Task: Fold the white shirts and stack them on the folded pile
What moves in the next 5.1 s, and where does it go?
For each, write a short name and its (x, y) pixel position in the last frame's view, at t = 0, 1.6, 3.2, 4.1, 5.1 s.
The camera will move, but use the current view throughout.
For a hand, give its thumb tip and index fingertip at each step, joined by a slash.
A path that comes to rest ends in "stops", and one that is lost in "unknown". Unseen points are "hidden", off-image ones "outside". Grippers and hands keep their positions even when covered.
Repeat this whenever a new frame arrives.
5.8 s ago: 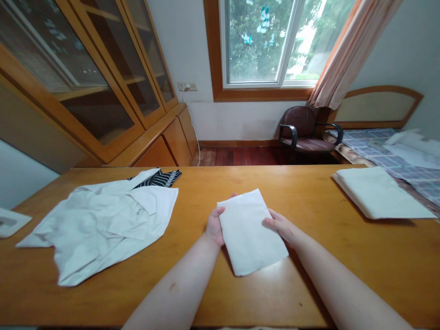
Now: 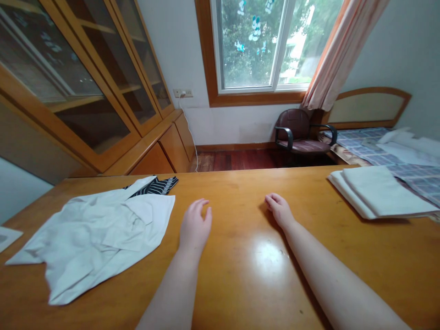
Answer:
white button-up shirt: (101, 236) (128, 234) (176, 228) (207, 218) (208, 209)
left hand: (209, 208)/(209, 203) (189, 219)/(192, 217) (142, 241)/(134, 228) (237, 226)/(240, 216) (217, 211)/(212, 209)
right hand: (265, 197)/(267, 204) (266, 196)/(267, 202) (264, 198)/(265, 204) (264, 200)/(260, 207) (254, 225)/(248, 202)

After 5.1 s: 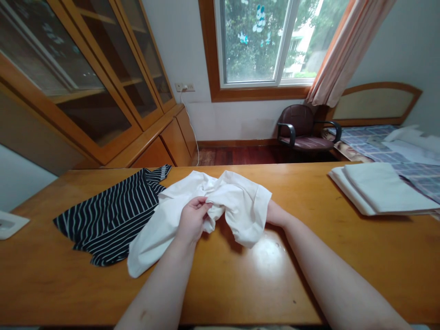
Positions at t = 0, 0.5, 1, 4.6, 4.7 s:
white button-up shirt: (205, 200) (210, 201) (217, 205) (247, 216) (241, 209)
left hand: (214, 203)/(209, 201) (212, 203)/(206, 200) (219, 203)/(219, 200) (203, 220)/(219, 207) (201, 204)/(212, 194)
right hand: (251, 218)/(245, 195) (268, 192)/(262, 190) (275, 187)/(256, 189) unknown

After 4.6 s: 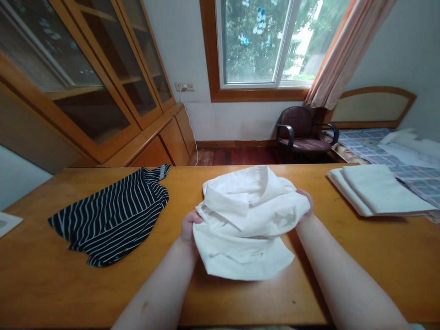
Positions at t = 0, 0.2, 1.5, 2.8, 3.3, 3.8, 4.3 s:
white button-up shirt: (247, 216) (241, 210) (231, 194) (238, 189) (242, 195) (238, 203) (234, 196)
left hand: (204, 220)/(220, 207) (201, 204)/(212, 194) (187, 192)/(183, 188) (193, 196)/(196, 194) (193, 195)/(203, 194) (220, 236)/(225, 222) (166, 189)/(165, 187)

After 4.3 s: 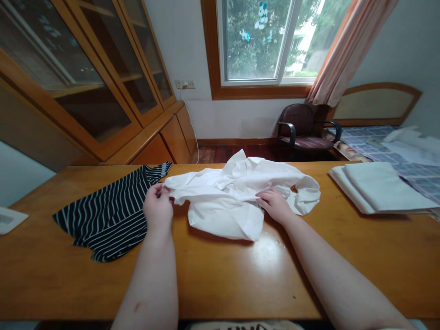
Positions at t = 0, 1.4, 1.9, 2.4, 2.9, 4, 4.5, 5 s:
white button-up shirt: (234, 193) (230, 202) (232, 200) (231, 196) (229, 192) (224, 190) stops
left hand: (168, 187)/(166, 185) (183, 196)/(183, 188) (231, 233)/(229, 199) (225, 224)/(224, 192) (223, 209)/(226, 192) (224, 225)/(233, 230) (218, 225)/(223, 230) (230, 229)/(228, 216)
right hand: (258, 199)/(255, 200) (259, 198)/(257, 201) (260, 197)/(259, 199) (260, 198)/(268, 196) (265, 193)/(265, 191) (288, 183)/(291, 180) (266, 191)/(263, 192) (262, 196)/(263, 198)

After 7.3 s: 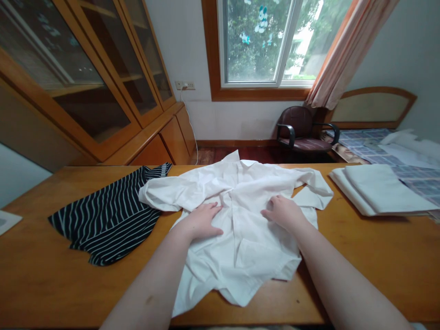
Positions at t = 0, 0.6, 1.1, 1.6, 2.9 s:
white button-up shirt: (237, 215) (239, 221) (235, 212) (235, 205) (241, 213)
left hand: (221, 231)/(222, 208) (226, 227)/(222, 198) (218, 207)/(216, 194) (221, 209)/(215, 192) (215, 200)/(212, 189)
right hand: (264, 209)/(271, 206) (256, 214)/(261, 205) (256, 214)/(259, 201) (257, 207)/(256, 196) (279, 192)/(285, 187)

